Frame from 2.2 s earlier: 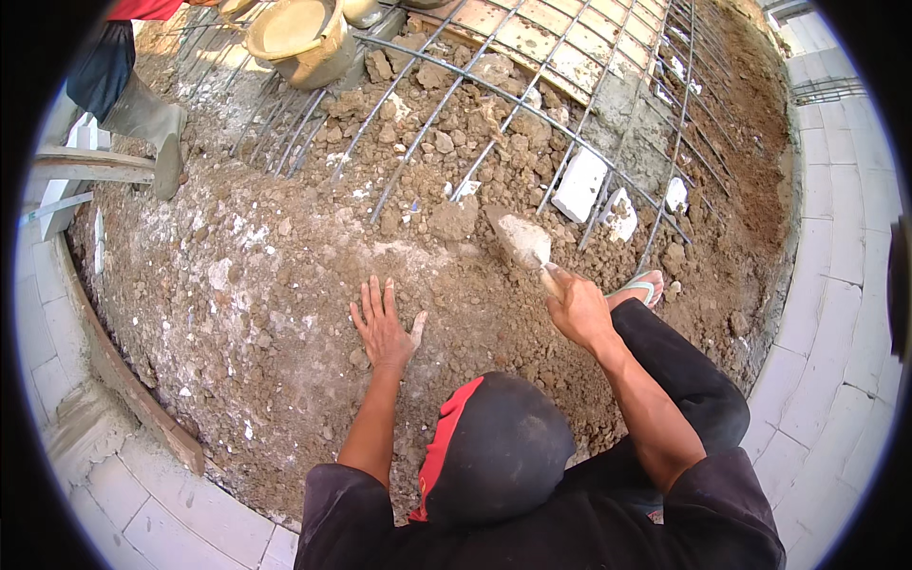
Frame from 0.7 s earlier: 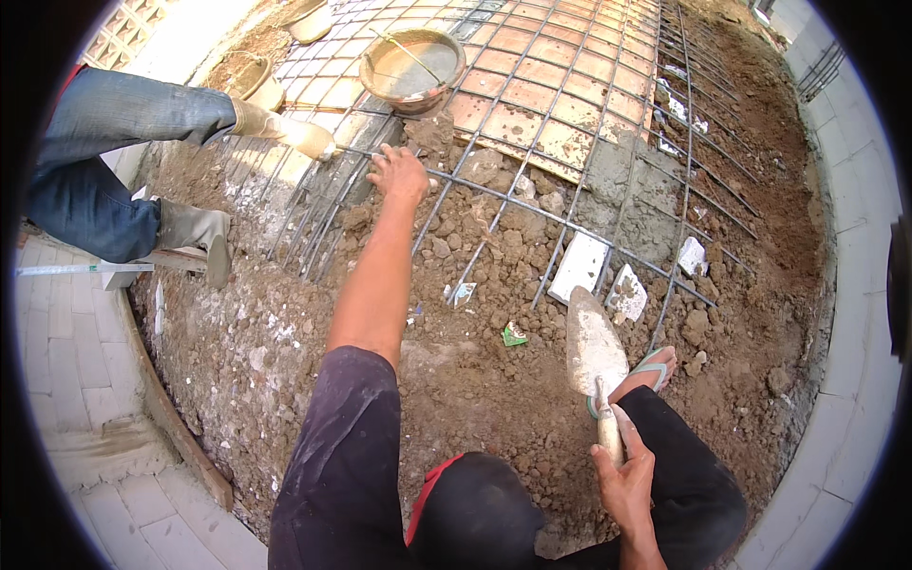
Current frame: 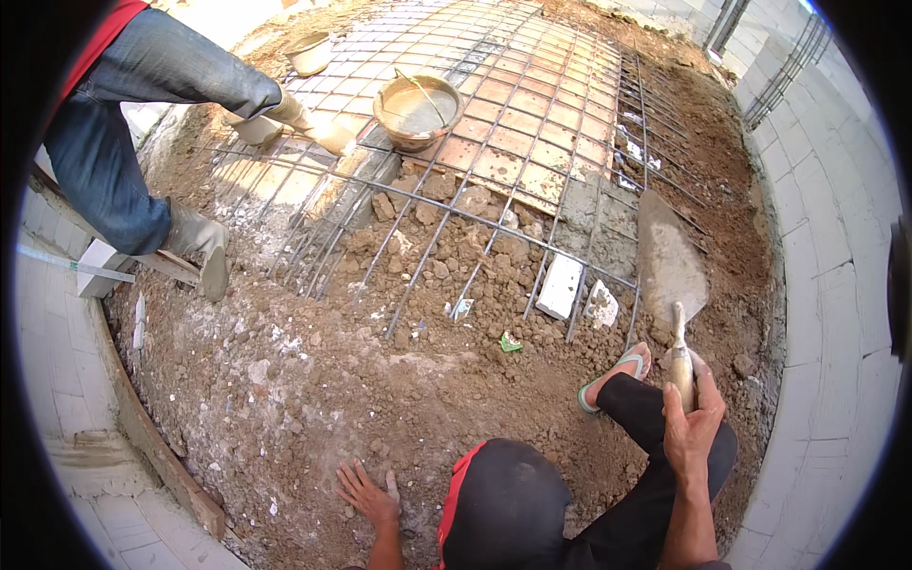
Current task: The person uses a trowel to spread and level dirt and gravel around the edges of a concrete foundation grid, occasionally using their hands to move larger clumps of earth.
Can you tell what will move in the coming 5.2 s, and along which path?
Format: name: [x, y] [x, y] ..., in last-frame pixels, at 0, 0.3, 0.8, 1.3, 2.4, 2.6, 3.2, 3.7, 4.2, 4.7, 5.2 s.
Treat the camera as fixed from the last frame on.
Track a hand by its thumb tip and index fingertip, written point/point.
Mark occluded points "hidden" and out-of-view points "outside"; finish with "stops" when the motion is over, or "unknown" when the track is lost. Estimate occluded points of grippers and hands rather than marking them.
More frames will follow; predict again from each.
pointed metal trowel with wooden handle: [673, 285] [872, 422] [729, 502] [758, 486] [724, 537] [688, 524] [636, 420] [746, 440] [703, 529] [704, 521] [706, 500]
left hand: [392, 472]/[355, 459] [378, 476]/[348, 462] [380, 462]/[349, 450] [385, 309]/[365, 279] [675, 433]/[664, 410] [667, 481]/[657, 452] [627, 366]/[602, 353] [592, 354]/[562, 343] [642, 468]/[645, 438] [652, 467]/[655, 435] [667, 460]/[666, 429]
right hand: [677, 386]/[689, 356] [842, 457]/[852, 428] [706, 532]/[715, 530] [736, 515]/[745, 514] [699, 555]/[705, 556] [660, 553]/[664, 551] [632, 439]/[631, 432] [730, 476]/[736, 473] [688, 561]/[698, 557] [684, 554]/[692, 552] [695, 535]/[700, 530]

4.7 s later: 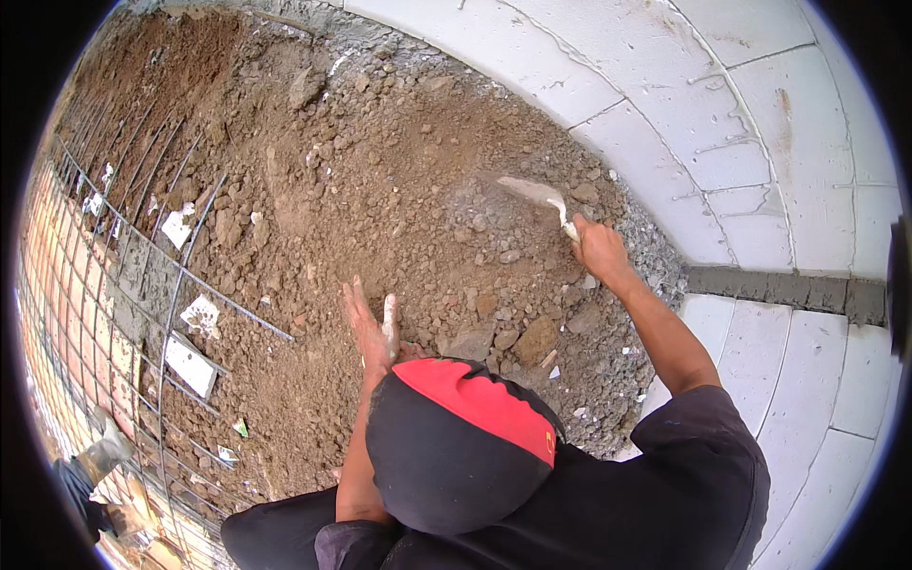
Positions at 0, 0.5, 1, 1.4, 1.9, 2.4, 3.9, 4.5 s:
pointed metal trowel with wooden handle: [542, 195] [505, 189] [463, 129] [460, 107] [411, 148] [489, 210] [402, 189] [230, 344]
left hand: [392, 296]/[353, 277] [392, 269]/[349, 257] [378, 258]/[339, 258] [385, 259]/[344, 252] [347, 249]/[327, 244] [389, 242]/[355, 236] [353, 268]/[324, 277] [206, 374]/[203, 389]
right hand: [576, 242]/[583, 228] [551, 225]/[550, 211] [488, 174]/[492, 166] [505, 149]/[510, 137] [461, 175]/[459, 163] [503, 273]/[511, 270] [439, 216]/[439, 201] [270, 359]/[273, 341]

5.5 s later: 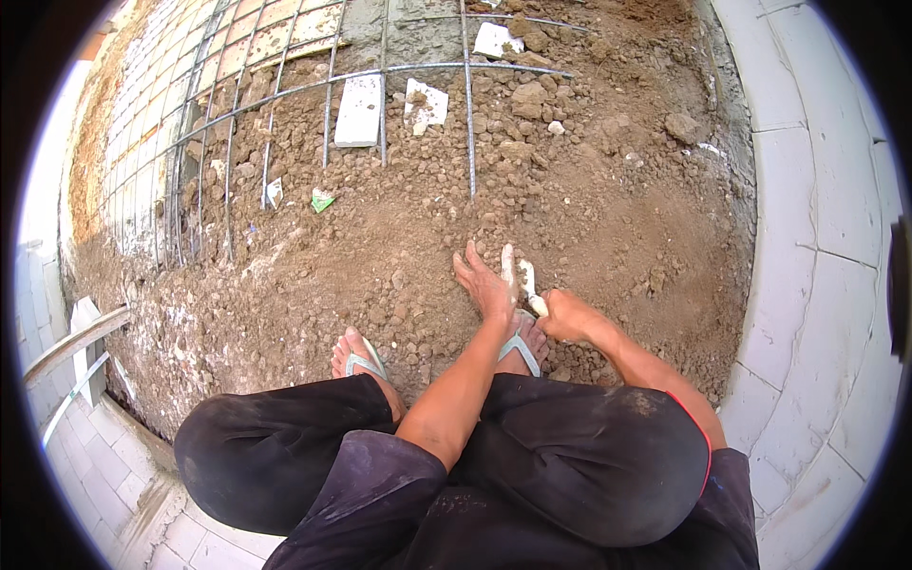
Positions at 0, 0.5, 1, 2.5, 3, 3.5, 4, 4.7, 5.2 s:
pointed metal trowel with wooden handle: [527, 279] [496, 95] [528, 251] [646, 168] [642, 171] [610, 229] [574, 151] [600, 180] [549, 157]
left hand: [506, 250]/[465, 243] [260, 183]/[236, 196] [488, 246]/[447, 240] [411, 253]/[383, 232] [439, 225]/[423, 228] [401, 171]/[410, 189] [428, 210]/[402, 209] [401, 285]/[368, 268] [332, 217]/[312, 171]
right hand: [541, 323]/[547, 314] [522, 154]/[528, 148] [546, 290]/[547, 284] [636, 213]/[641, 219] [639, 208]/[647, 212] [607, 274]/[607, 280] [546, 165]/[545, 174] [565, 215]/[575, 220] [515, 192]/[524, 192]

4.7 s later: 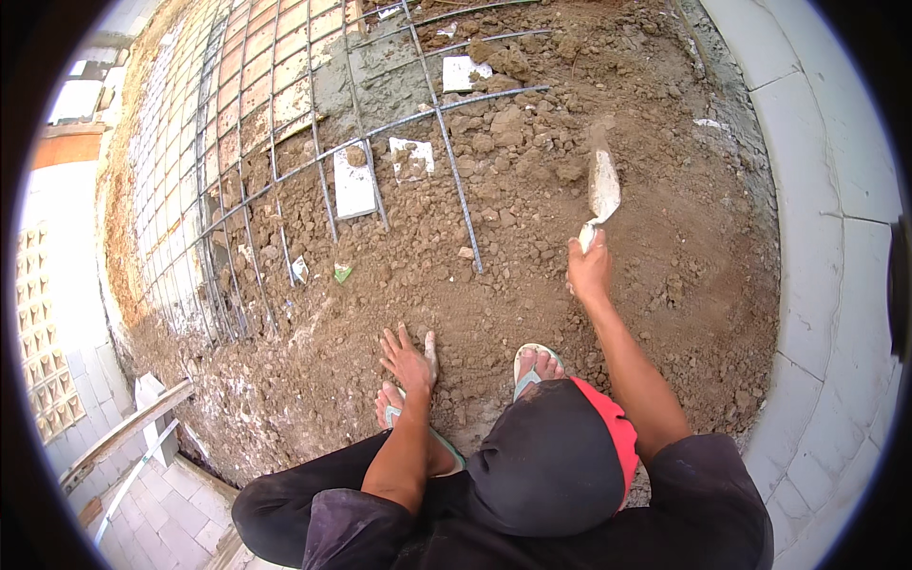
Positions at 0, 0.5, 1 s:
pointed metal trowel with wooden handle: [603, 191] [547, 179] [520, 231]
left hand: [433, 333]/[400, 322] [340, 306]/[315, 265] [251, 448]/[236, 405]
right hand: [574, 237]/[586, 237] [521, 224]/[531, 220] [514, 263]/[516, 265]

